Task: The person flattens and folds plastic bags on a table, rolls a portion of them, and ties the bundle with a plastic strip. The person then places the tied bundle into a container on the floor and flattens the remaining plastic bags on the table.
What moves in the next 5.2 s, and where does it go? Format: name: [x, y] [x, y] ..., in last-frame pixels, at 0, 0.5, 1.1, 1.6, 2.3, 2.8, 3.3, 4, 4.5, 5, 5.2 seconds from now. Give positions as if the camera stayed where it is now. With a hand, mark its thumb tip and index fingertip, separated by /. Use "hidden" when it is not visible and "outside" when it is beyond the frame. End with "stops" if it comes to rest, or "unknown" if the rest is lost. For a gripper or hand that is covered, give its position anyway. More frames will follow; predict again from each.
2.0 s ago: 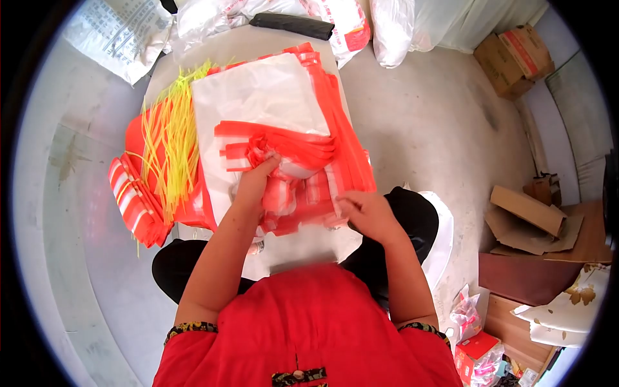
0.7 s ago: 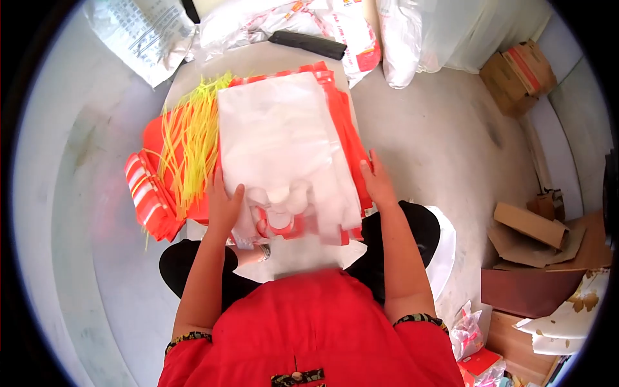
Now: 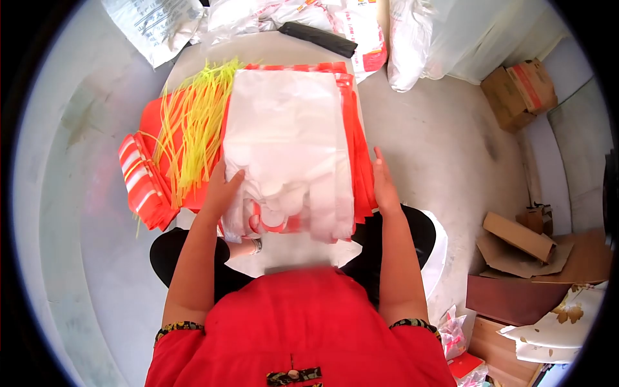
stack of red and white plastic bags: [293, 150] [296, 149] [297, 146] [300, 145] [303, 144] [306, 145] [297, 147] [285, 143] [279, 141] [268, 138] [265, 132]
left hand: [242, 171]/[232, 154] [240, 171]/[232, 156] [241, 173]/[231, 157] [240, 172]/[228, 154] [241, 171]/[225, 152] [240, 171]/[226, 153] [239, 172]/[225, 154] [235, 158]/[223, 131] [239, 157]/[228, 135] [240, 155]/[231, 130] [263, 160]/[262, 137]
right hand: [377, 157]/[373, 151] [387, 195]/[382, 191] [370, 163]/[372, 155] [342, 194]/[365, 165] [326, 215]/[343, 179] [348, 235]/[341, 216] [355, 185]/[364, 167] [340, 149]/[355, 128] [329, 145]/[346, 125] [336, 137]/[350, 115] [270, 179]/[262, 146]

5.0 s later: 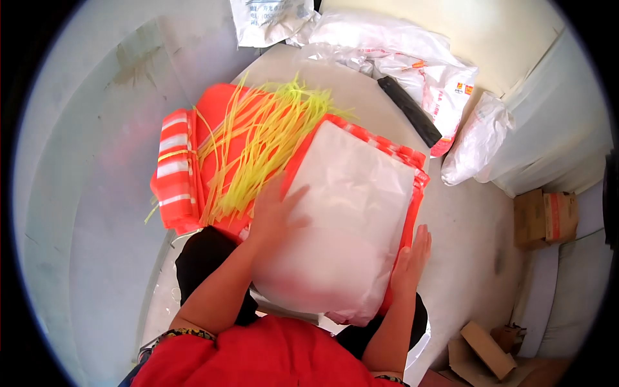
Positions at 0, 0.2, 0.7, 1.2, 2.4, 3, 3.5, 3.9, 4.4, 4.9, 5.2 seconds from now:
stack of red and white plastic bags: [340, 215] [344, 213] [342, 203] [335, 201] [342, 204] [348, 209] [345, 210] [346, 209] [341, 204] [341, 199] [342, 198]
left hand: [304, 217]/[307, 187] [326, 236]/[336, 213] [329, 240]/[336, 209] [329, 251]/[339, 207] stops
right hand: [401, 245]/[420, 227] [328, 261]/[336, 227] [326, 242]/[335, 210] [312, 178]/[314, 152] [324, 130]/[341, 120] [334, 224]/[333, 194] [381, 168]/[392, 150] [396, 158]/[402, 150] [328, 180]/[323, 152] [338, 139]/[348, 124] [340, 139]/[349, 124]

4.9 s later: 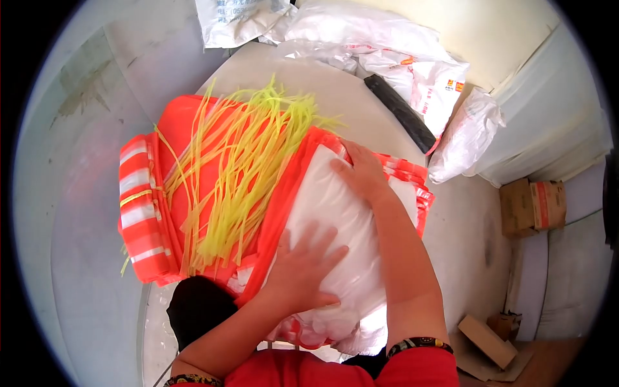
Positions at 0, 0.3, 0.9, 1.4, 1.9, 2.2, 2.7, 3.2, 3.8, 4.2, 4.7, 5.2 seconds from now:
stack of red and white plastic bags: [339, 230] [340, 228] [340, 230] [340, 228] [342, 239] [336, 249] stops
small batch of white plastic bags: hidden hidden hidden hidden hidden hidden hidden [339, 271] [330, 269] [325, 271] [323, 275] [313, 290]
left hand: [332, 300]/[343, 250] [332, 301]/[343, 251] [334, 301]/[344, 250] [334, 300]/[344, 250] [328, 281]/[335, 241] [297, 261]/[296, 237] [308, 276]/[311, 261] [307, 309]/[318, 304] [290, 280]/[293, 265] [275, 265]/[280, 239] [287, 308]/[281, 255] [268, 322]/[283, 289]
right hand: [333, 162]/[342, 140] [335, 161]/[342, 139] [337, 157]/[341, 139] [338, 149]/[342, 138] [399, 240]/[399, 242] [424, 325]/[423, 331] [378, 352]/[378, 349] [351, 314]/[349, 304] [342, 306]/[343, 296] [348, 301]/[349, 293] [352, 299]/[351, 293] [320, 322]/[322, 315]

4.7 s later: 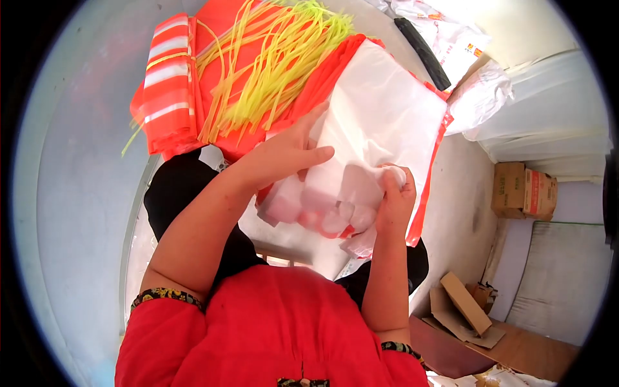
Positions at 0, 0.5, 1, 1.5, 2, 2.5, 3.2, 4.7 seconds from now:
small batch of white plastic bags: [366, 135] [357, 146] [350, 152] [363, 142] [367, 140] [376, 138] [384, 143] [382, 140]
left hand: [335, 152]/[325, 112] [304, 178]/[321, 149] [303, 156]/[319, 148] [337, 151]/[330, 140] [347, 155]/[349, 144] [348, 184]/[360, 179] [368, 179]/[366, 175] [368, 150]/[365, 159]
right hand: [386, 173]/[384, 168] [354, 191]/[361, 178] [322, 201]/[328, 185] [381, 172]/[389, 154] [373, 175]/[382, 159] [360, 213]/[365, 197] [424, 208]/[426, 196] [433, 188]/[417, 170]

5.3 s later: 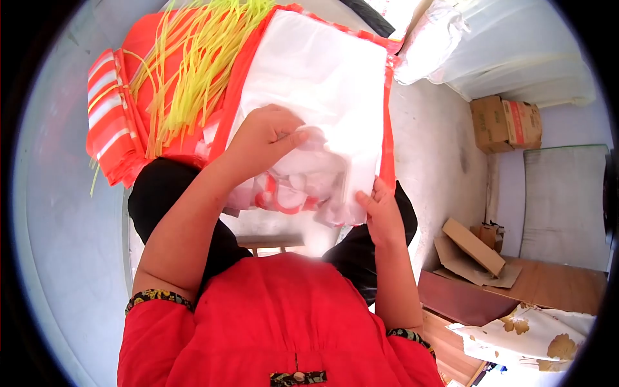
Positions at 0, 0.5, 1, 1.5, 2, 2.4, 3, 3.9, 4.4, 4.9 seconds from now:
small batch of white plastic bags: [311, 106] [312, 104] [308, 90] [312, 93] [310, 95] [310, 94] [314, 98] [311, 86] [311, 121] [306, 111]
left hand: [304, 138]/[301, 134] [297, 160]/[303, 150] [292, 170]/[301, 157] [291, 167]/[306, 156] [294, 165]/[305, 155] [301, 151]/[304, 142] [302, 138]/[299, 132] [287, 142]/[306, 124] [283, 161]/[294, 138] [269, 127]/[272, 104]
right hand: [355, 193]/[355, 172] [359, 208]/[365, 188] [331, 130]/[322, 126] [321, 140]/[323, 122] [314, 132]/[318, 124] [315, 134]/[316, 124] [322, 167]/[321, 156] [326, 152]/[321, 132] [342, 166]/[333, 151] [342, 121]/[343, 123]

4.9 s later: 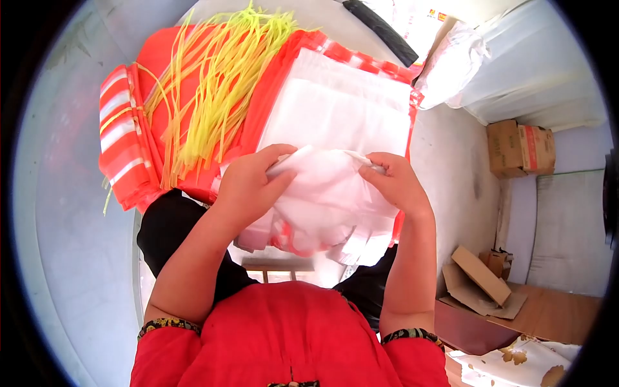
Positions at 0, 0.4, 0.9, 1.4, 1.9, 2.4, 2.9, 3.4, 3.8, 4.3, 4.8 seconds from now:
small batch of white plastic bags: [327, 160] [331, 158] [337, 164] [339, 172] [353, 181] [345, 169] [355, 168] [360, 172] [342, 161] [341, 165] [341, 158]
left hand: [288, 176]/[292, 151] [285, 166]/[280, 150] [295, 195]/[320, 169] [273, 184]/[296, 162] [300, 159]/[292, 150] [301, 138]/[296, 118] [323, 192]/[346, 169] [322, 178]/[337, 154] [330, 188]/[322, 149] [313, 207]/[336, 154] [310, 227]/[342, 180]
right hand: [363, 170]/[364, 171] [362, 172]/[372, 153] [372, 208]/[362, 180] [394, 204]/[380, 180] [412, 183]/[413, 178] [405, 168]/[408, 162] [366, 207]/[366, 176] [401, 190]/[394, 173] [390, 176]/[400, 149] [365, 193]/[377, 164] [368, 163]/[387, 139]

